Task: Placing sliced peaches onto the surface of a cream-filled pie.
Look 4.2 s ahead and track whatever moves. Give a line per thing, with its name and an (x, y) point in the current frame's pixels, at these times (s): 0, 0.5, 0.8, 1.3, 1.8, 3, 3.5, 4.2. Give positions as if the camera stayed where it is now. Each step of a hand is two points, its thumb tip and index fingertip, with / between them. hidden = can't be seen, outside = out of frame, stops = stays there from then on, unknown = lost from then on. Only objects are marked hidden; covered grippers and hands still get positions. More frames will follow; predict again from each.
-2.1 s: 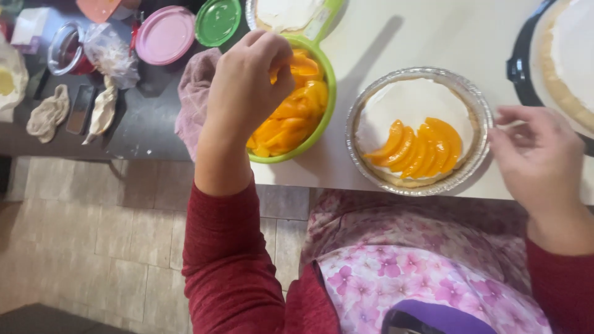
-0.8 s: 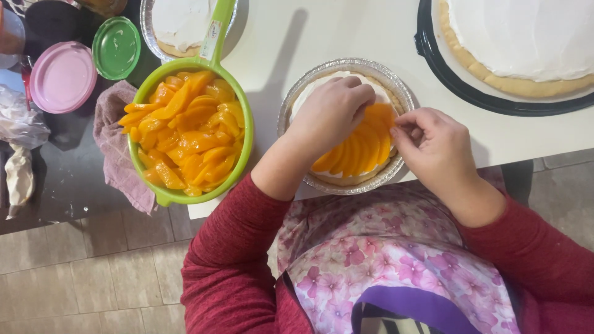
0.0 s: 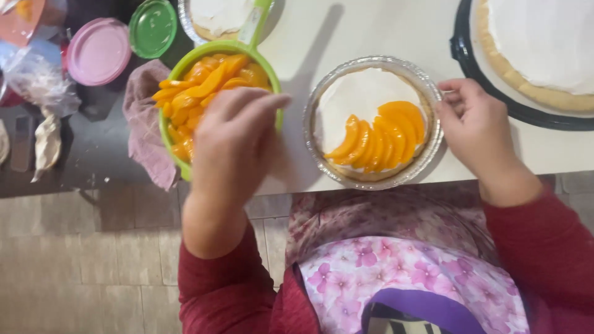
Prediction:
cream pie in foil pan with peach topping: (373, 123) (392, 123) (374, 123) stops
peach slice: hidden hidden hidden hidden (201, 149) (434, 91) (412, 107) (408, 126)
left hand: (274, 114)/(286, 97) (173, 167)/(174, 148) (187, 163)/(181, 136) (200, 169)/(200, 151) (212, 147)/(210, 136) (415, 95)/(423, 81) (403, 98)/(405, 96) (352, 98)/(367, 85)
right hand: (440, 107)/(442, 87) (451, 136)/(449, 109) (431, 127)/(434, 97) (431, 125)/(435, 97) (433, 126)/(438, 98) (438, 98)/(446, 85) (423, 112)/(428, 107) (432, 101)/(430, 93)

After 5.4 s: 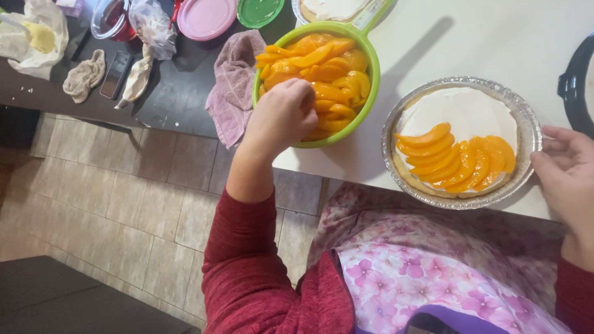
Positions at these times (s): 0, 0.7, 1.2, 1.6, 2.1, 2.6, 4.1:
cream pie in foil pan with peach topping: (461, 142) (469, 148) (469, 148) (469, 148) (469, 148) (477, 152) (482, 154)
peach slice: hidden (540, 123) (533, 136) (523, 140) (520, 157) stops
left hand: (309, 109)/(305, 107) (506, 125)/(515, 115) (517, 124)/(527, 119) (503, 130)/(505, 127) (487, 115)/(503, 102) (305, 130)/(314, 112) (529, 133)/(546, 123)
right hand: (537, 157)/(548, 128) (526, 135)/(534, 112) (526, 149)/(541, 142) (531, 149)/(537, 145) (557, 142)/(558, 129) (555, 174)/(560, 150) (547, 158)/(555, 146)

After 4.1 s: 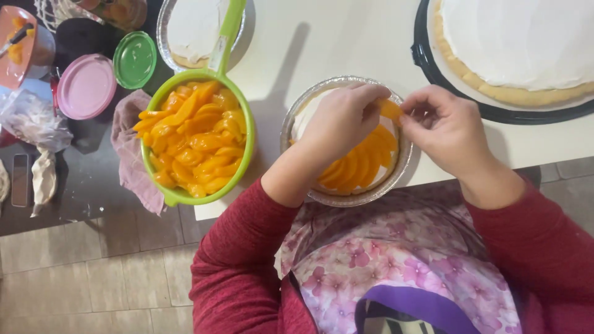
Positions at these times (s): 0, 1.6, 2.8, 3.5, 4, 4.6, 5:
cream pie in foil pan with peach topping: (347, 141) hidden (352, 139) (352, 139) (352, 139) (366, 128) (356, 139)
peach slice: (390, 109) (384, 129) (384, 129) hidden hidden hidden hidden
peach slice: hidden hidden (390, 110) (378, 123) (387, 129) stops
left hand: (372, 109)/(381, 96) (201, 177)/(199, 159) (377, 107)/(383, 96) (357, 126)/(358, 121) (194, 141)/(183, 121) (200, 169)/(199, 168) (216, 146)/(217, 138)

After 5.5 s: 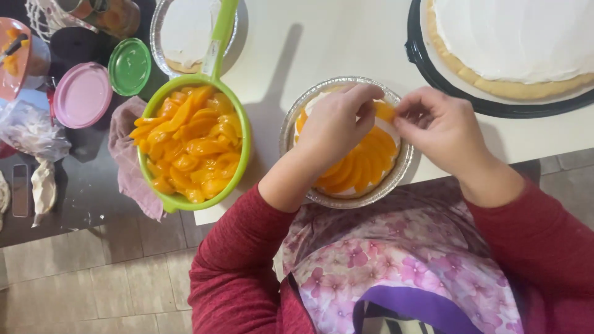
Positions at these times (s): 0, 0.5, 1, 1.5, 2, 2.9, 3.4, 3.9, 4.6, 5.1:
cream pie in foil pan with peach topping: (347, 142) (347, 142) (352, 138) (380, 132) (351, 132) (343, 136) (343, 136) (343, 136) (343, 136) (372, 129)
peach slice: (382, 110) (382, 123) (375, 130) (375, 130) (375, 130) (375, 130) (375, 130) hidden hidden hidden
peach slice: hidden hidden hidden hidden hidden (174, 166) (381, 108) (381, 118) (377, 138) (377, 138)
left hand: (368, 113)/(376, 98) (363, 121)/(366, 120) (294, 122)/(300, 105) (179, 172)/(174, 155) (187, 171)/(187, 163) (175, 154)/(174, 146) (370, 104)/(377, 92) (372, 111)/(369, 111) (265, 107)/(266, 91) (193, 170)/(191, 162)
right hand: (394, 123)/(397, 113) (394, 125)/(395, 122) (407, 101)/(403, 89) (441, 128)/(438, 106) (410, 121)/(406, 93) (403, 117)/(400, 91) (392, 122)/(390, 105) (389, 124)/(393, 119) (411, 105)/(408, 91) (440, 126)/(440, 96)

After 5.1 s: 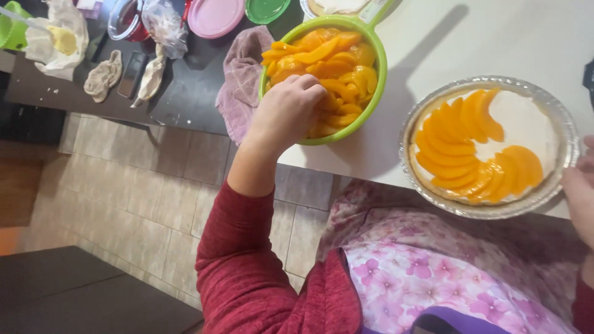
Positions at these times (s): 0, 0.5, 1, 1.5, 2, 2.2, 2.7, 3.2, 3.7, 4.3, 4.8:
cream pie in foil pan with peach topping: (488, 147) (474, 148) (474, 148) (474, 148) (474, 148) (474, 148) (481, 145) (484, 143) (503, 145) stops
peach slice: hidden (321, 93) (552, 142) (531, 150) (527, 152) (531, 149) (531, 149) (531, 149) (531, 149) hidden hidden
peach slice: hidden hidden hidden hidden hidden hidden hidden (334, 74) (580, 128) (541, 139) (550, 145)
left hand: (316, 107)/(319, 98) (322, 89)/(327, 79) (545, 134)/(551, 131) (531, 138)/(533, 137) (504, 146)/(504, 145) (448, 127)/(468, 111) (347, 91)/(352, 83) (326, 68)/(331, 64) (564, 126)/(582, 117) (521, 129)/(523, 129) (486, 129)/(495, 124)
right hand: (571, 174)/(590, 143) (555, 149)/(570, 125) (552, 155)/(571, 145) (534, 160)/(544, 160) (540, 162)/(546, 160) (557, 163)/(561, 153) (571, 144)/(583, 124) (573, 150)/(593, 126) (561, 149)/(586, 133) (550, 147)/(557, 145) (571, 149)/(574, 136)

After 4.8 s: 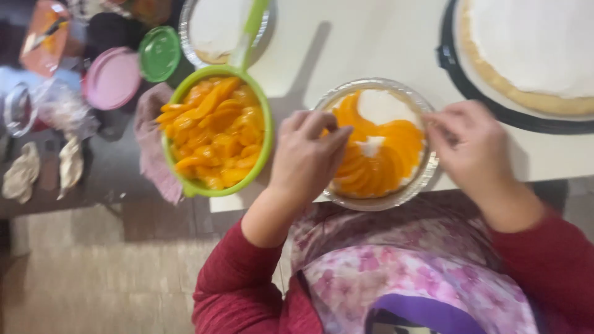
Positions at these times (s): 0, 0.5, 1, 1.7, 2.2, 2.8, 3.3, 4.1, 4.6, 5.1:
cream pie in foil pan with peach topping: (373, 144) (399, 125) (383, 128) (372, 134) (372, 134) (372, 134) (372, 134) (379, 120) (371, 126) (371, 126)
peach slice: hidden hidden (205, 118) (411, 106) (414, 106) (403, 113) (403, 121) (403, 121) (403, 121) hidden
peach slice: hidden hidden hidden hidden hidden hidden hidden hidden (316, 113) (423, 111)
left hand: (344, 138)/(349, 131) (213, 124)/(215, 112) (199, 115)/(199, 118) (379, 128)/(400, 99) (395, 110)/(400, 97) (385, 117)/(384, 115) (312, 135)/(313, 119) (227, 104)/(223, 96) (324, 116)/(333, 89) (412, 110)/(416, 101)
right hand: (430, 123)/(429, 112) (477, 105)/(472, 82) (451, 120)/(453, 93) (427, 113)/(426, 93) (418, 117)/(421, 98) (421, 119)/(421, 114) (437, 104)/(437, 87) (450, 130)/(459, 96) (419, 117)/(417, 90) (424, 122)/(433, 108)

